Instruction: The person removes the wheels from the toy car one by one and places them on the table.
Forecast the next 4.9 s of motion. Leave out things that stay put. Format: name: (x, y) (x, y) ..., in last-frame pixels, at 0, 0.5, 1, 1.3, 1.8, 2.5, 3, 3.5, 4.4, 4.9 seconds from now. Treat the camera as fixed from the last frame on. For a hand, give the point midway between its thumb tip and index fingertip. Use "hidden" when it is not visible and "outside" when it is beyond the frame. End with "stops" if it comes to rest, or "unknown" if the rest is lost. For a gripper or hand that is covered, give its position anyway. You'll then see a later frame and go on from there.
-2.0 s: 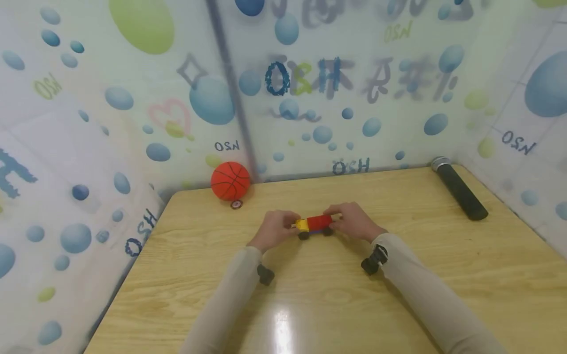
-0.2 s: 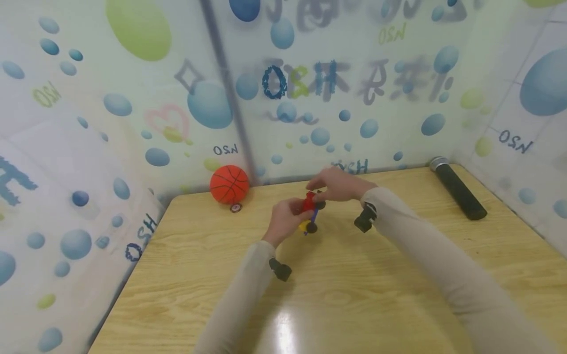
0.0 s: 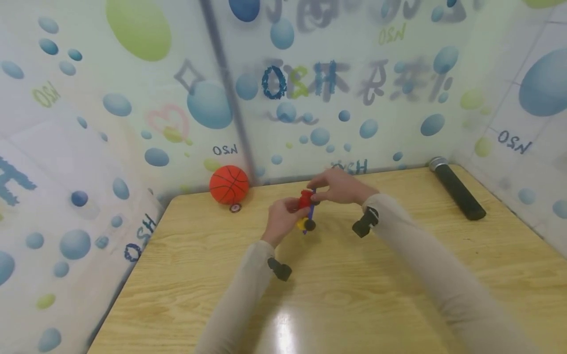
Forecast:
small black toy wheel: (315, 200) (310, 193) (308, 190) (308, 191) (310, 192) (308, 192) (307, 192) (312, 184) (329, 194) (332, 192)
left hand: (303, 205) (299, 199) (298, 193) (299, 193) (301, 195) (302, 195) (292, 193) stops
right hand: (304, 195) (306, 192) (303, 192) (301, 191) (301, 194) (298, 193) (294, 192) (306, 181) (325, 192) (330, 191)

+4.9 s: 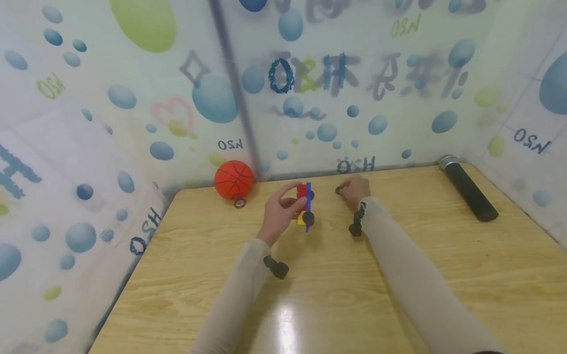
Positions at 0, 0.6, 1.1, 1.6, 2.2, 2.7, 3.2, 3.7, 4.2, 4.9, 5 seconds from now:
small black toy wheel: (308, 217) (311, 218) (310, 216) (312, 213) (311, 220) (315, 221) (322, 203) (344, 197) (352, 194) (351, 191) (351, 190)
right hand: (336, 188) (328, 178) (311, 204) (302, 217) (301, 225) (309, 218) (319, 210) (343, 200) (354, 200) (351, 191) (350, 191)

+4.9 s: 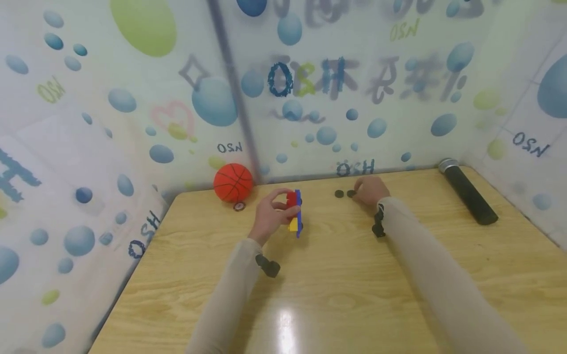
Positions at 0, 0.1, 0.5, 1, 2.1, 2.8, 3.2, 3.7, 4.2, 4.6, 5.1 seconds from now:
red, yellow and blue toy car: (295, 211) (295, 212) (296, 210) (296, 209) (297, 211) (303, 207) (306, 204) (305, 204) (308, 206) (312, 207) (318, 214)
small black toy wheel: hidden hidden hidden hidden hidden (312, 215) (315, 210) (307, 204) (309, 196) (311, 194) (310, 199)
small black toy wheel: hidden hidden hidden hidden hidden (291, 215) (291, 210) (292, 214) (303, 220) (313, 224) (328, 224)
left hand: (292, 200) (292, 200) (292, 199) (291, 197) (288, 200) (293, 207) (293, 205) (302, 204) (305, 204) (308, 204) (305, 198)
right hand: (350, 194) (349, 193) (347, 192) (321, 197) (295, 219) (307, 199) (316, 195) (311, 194) (305, 192) (307, 190) (306, 200)

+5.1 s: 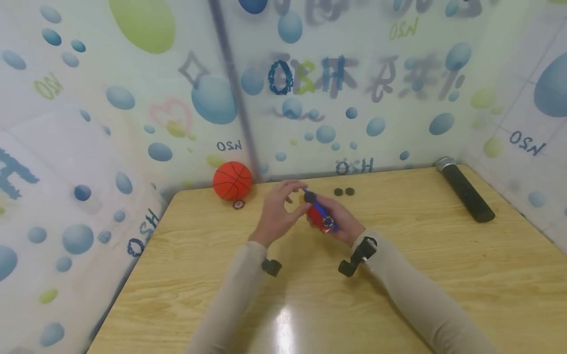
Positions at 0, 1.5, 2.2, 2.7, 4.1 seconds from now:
red, yellow and blue toy car: (318, 211) (316, 212) (311, 212) (313, 212) (307, 215)
small black toy wheel: (328, 222) (327, 222) (318, 222) (320, 221) (313, 226)

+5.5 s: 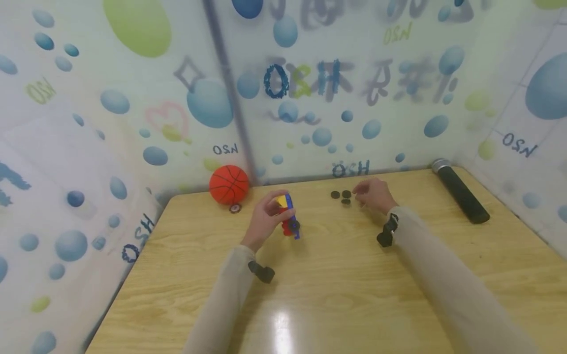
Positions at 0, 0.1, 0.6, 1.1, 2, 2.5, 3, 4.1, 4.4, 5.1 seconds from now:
small black toy wheel: (346, 202) (346, 202) (341, 207) (339, 205) (356, 192) stops
small black toy wheel: (295, 226) (295, 227) (293, 230) (291, 232) (294, 233) (295, 233) (302, 225) (304, 222) (302, 227) (311, 211)
right hand: (352, 194) (352, 194) (339, 207) (335, 206) (352, 192) (351, 192) (343, 184) (293, 226) (290, 233) (303, 216)

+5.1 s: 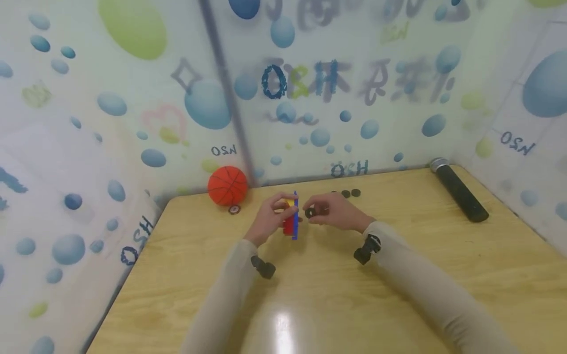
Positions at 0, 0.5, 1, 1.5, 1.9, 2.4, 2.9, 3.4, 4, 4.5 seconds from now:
small black toy wheel: (310, 211) (341, 204) (355, 198) (362, 195) stops
left hand: (293, 203) (286, 206) (284, 205) (285, 204) (286, 203) (287, 204) (288, 203) (293, 212) (295, 214) (291, 217)
right hand: (302, 216) (335, 206) (349, 200) (356, 196) (359, 194) (360, 191) (361, 192) (335, 181) (299, 215) (303, 214)

